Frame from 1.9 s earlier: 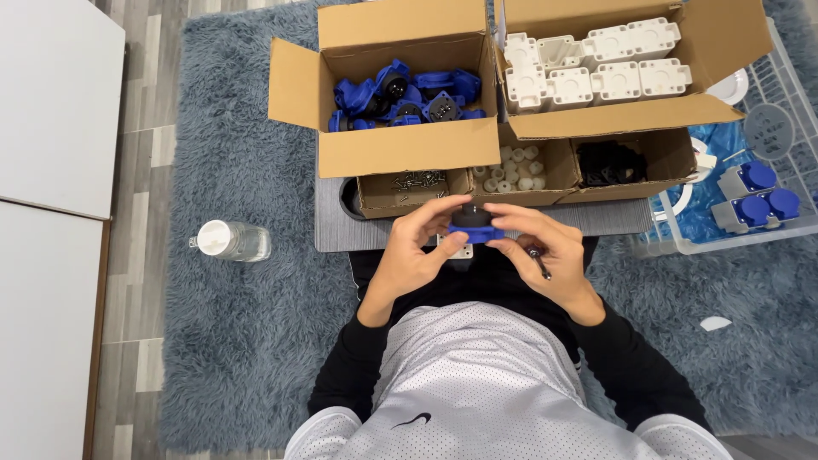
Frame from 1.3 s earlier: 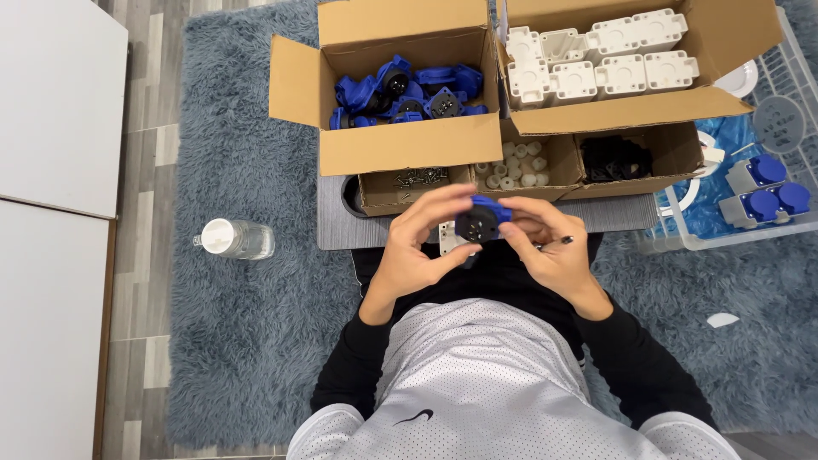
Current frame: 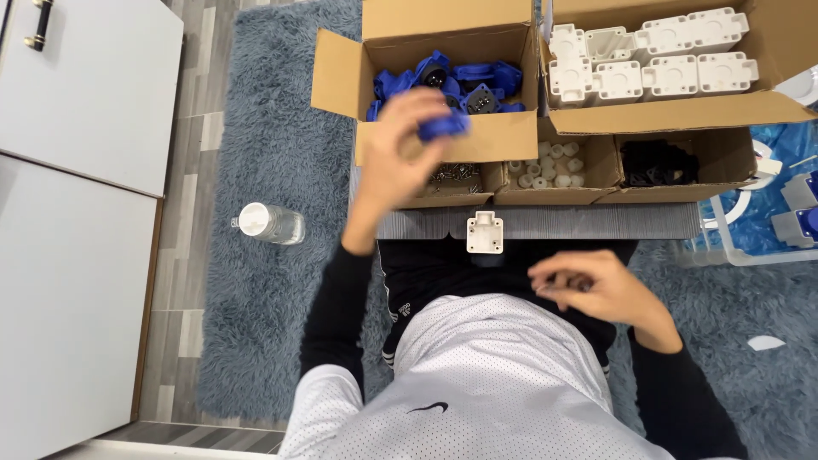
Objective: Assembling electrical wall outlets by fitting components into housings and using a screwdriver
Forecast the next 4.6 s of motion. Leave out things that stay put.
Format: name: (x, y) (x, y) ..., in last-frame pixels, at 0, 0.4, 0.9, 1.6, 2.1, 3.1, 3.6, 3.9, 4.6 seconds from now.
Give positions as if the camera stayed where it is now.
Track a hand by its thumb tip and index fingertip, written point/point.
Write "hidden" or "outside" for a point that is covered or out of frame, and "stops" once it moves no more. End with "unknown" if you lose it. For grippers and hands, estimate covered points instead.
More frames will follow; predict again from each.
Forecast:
blue and black socket insert: (442, 125) (413, 98) (426, 112) stops
white plastic outlet housing: (484, 234) (484, 234) (484, 234) (504, 244) (514, 248) (516, 243) (513, 240) (513, 240) (454, 239)
orange-handled screwdriver: (569, 282) (551, 285) (536, 281) (598, 253) stops
left hand: (450, 138)/(449, 111) (411, 97)/(411, 75) (487, 233)/(475, 203) (503, 263)/(494, 224) (486, 263)/(512, 228) (493, 271)/(507, 227) (509, 281)/(502, 215) (515, 290)/(496, 215) (437, 282)/(426, 219)
right hand: (545, 289)/(534, 271) (557, 291)/(551, 282) (544, 294)/(541, 287) (543, 267)/(541, 246) (495, 284)/(529, 221) (493, 281)/(526, 221) (496, 286)/(527, 225) (502, 284)/(528, 226) (565, 259)/(570, 242)

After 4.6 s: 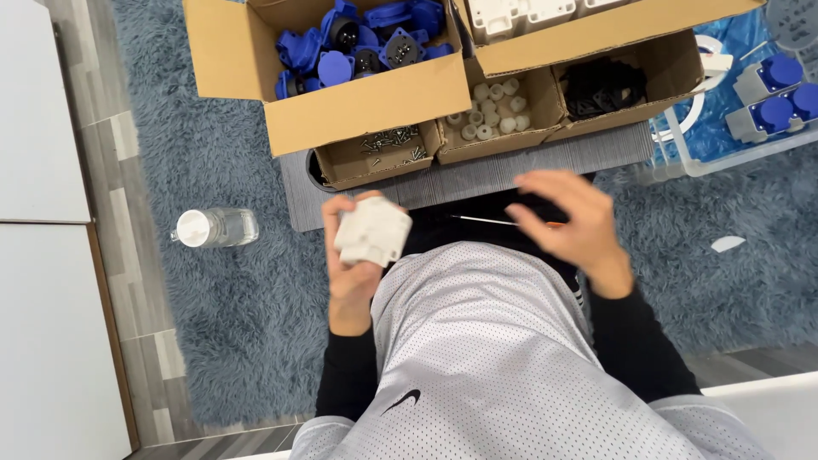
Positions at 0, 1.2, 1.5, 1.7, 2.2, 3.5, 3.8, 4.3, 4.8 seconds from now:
white plastic outlet housing: (372, 231) (417, 248) (430, 247) (434, 247) (430, 250) (437, 246) (435, 245) stops
small white paper-like scrap: (727, 244) (744, 235) (674, 215) (575, 187) (458, 220) (485, 210) stops
left hand: (380, 269)/(352, 200) (424, 296)/(406, 209) (413, 293)/(419, 205) (406, 282)/(425, 209) (416, 282)/(423, 227) (437, 281)/(427, 233) (433, 276)/(423, 230) (430, 268)/(423, 226) (426, 266)/(419, 226)
right hand: (515, 203)/(517, 185) (743, 239)/(757, 229) unknown

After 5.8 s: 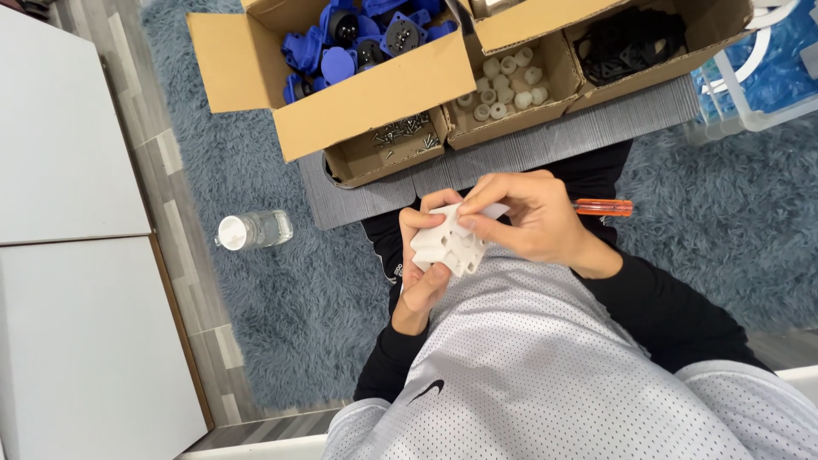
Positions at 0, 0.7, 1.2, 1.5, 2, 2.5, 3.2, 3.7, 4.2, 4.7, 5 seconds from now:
white plastic outlet housing: (449, 243) (448, 245) (427, 252) (444, 240) (475, 220) (475, 232) (472, 235) (463, 244) stops
small white paper-like scrap: (487, 212) (487, 216) (501, 157) (515, 155) (530, 154) (527, 151) (543, 208) hidden hidden hidden hidden
left hand: (443, 270)/(435, 227) (442, 271)/(436, 227) (376, 256)/(430, 218) (445, 261)/(439, 205) (501, 250)/(458, 203) (502, 251)/(459, 205) (500, 258)/(460, 210) (502, 269)/(463, 213) (513, 276)/(465, 216) stops
right hand: (466, 225)/(461, 221) (467, 227)/(461, 221) (506, 164)/(499, 162) (521, 164)/(514, 162) (524, 214)/(503, 172) (527, 187)/(526, 158) (546, 207)/(550, 199) (490, 252)/(479, 252) (481, 253)/(472, 260) stops

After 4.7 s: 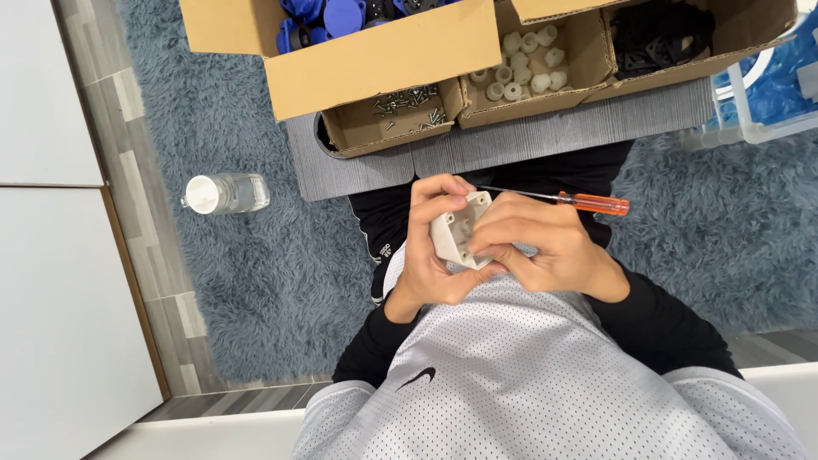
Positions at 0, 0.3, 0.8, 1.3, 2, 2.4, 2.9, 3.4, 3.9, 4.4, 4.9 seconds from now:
white plastic outlet housing: (461, 231) (465, 230) (465, 231) (467, 230) (503, 215) (514, 198) (508, 202) (481, 208) (477, 210) (468, 208) (464, 208)
small white paper-like scrap: hidden hidden hidden hidden (580, 207) (593, 202) (559, 202) hidden hidden hidden hidden
left hand: (509, 266)/(465, 202) (512, 267)/(469, 201) (513, 270)/(471, 201) (514, 269)/(473, 198) (536, 266)/(486, 187) (546, 245)/(508, 153) (535, 237)/(500, 169) (520, 232)/(476, 172) (525, 230)/(476, 169) (515, 228)/(466, 172) (512, 225)/(462, 171)
right hand: (479, 242)/(470, 249) (481, 236)/(472, 243) (483, 239)/(474, 246) (485, 237)/(476, 243) (582, 199)/(586, 202) (609, 191)/(611, 189) (565, 193)/(565, 182) (491, 208)/(487, 203) (483, 208)/(476, 207) stops

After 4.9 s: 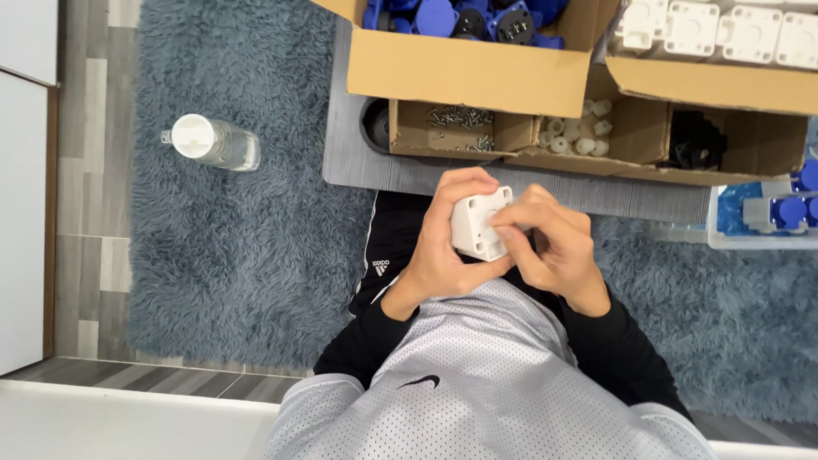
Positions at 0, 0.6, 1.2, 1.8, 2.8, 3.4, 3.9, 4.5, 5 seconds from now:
white plastic outlet housing: (482, 224) (479, 226) (456, 246) (428, 255) (610, 212) outside outside stops
small white paper-like scrap: hidden hidden (535, 221) (530, 198) (559, 193) stops
assembled white outlet with blue cap: (776, 213) (776, 213) (776, 213) (776, 213) (776, 213) (776, 213) (776, 213) outside (817, 178)
left hand: (521, 253)/(497, 188) (517, 251)/(494, 187) (521, 268)/(495, 191) (506, 285)/(470, 194) (551, 241)/(545, 178) (531, 222)/(528, 181) (517, 226)/(515, 186) (515, 224)/(515, 189) (515, 219)/(512, 187)
right hand: (499, 223)/(492, 223) (498, 221)/(491, 220) (545, 216)/(549, 209) (533, 204)/(530, 202) (586, 235)/(610, 184) outside unknown

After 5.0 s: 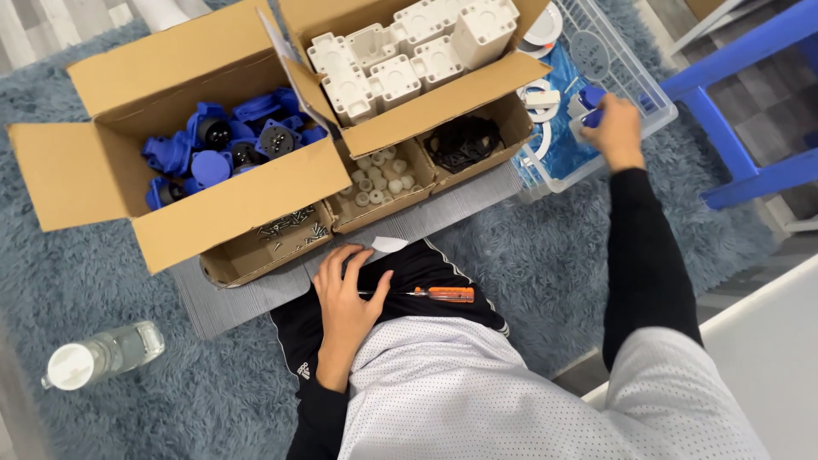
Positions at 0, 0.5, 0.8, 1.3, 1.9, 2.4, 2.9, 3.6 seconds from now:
assembled white outlet with blue cap: (588, 115) (514, 228) (424, 287) (378, 267) (378, 264) (377, 264) (380, 262) (384, 263)
left hand: (393, 271)/(374, 249) (435, 312)/(418, 284) (412, 315)/(404, 296) (375, 291)/(344, 259) (367, 274)/(361, 261) (370, 272)/(362, 262) (364, 274)/(363, 271) (363, 290)/(369, 265)
right hand: (583, 117)/(609, 95) (540, 212)/(521, 206) (428, 261)/(420, 268) (380, 290)/(362, 252) (380, 285)/(362, 249) stops

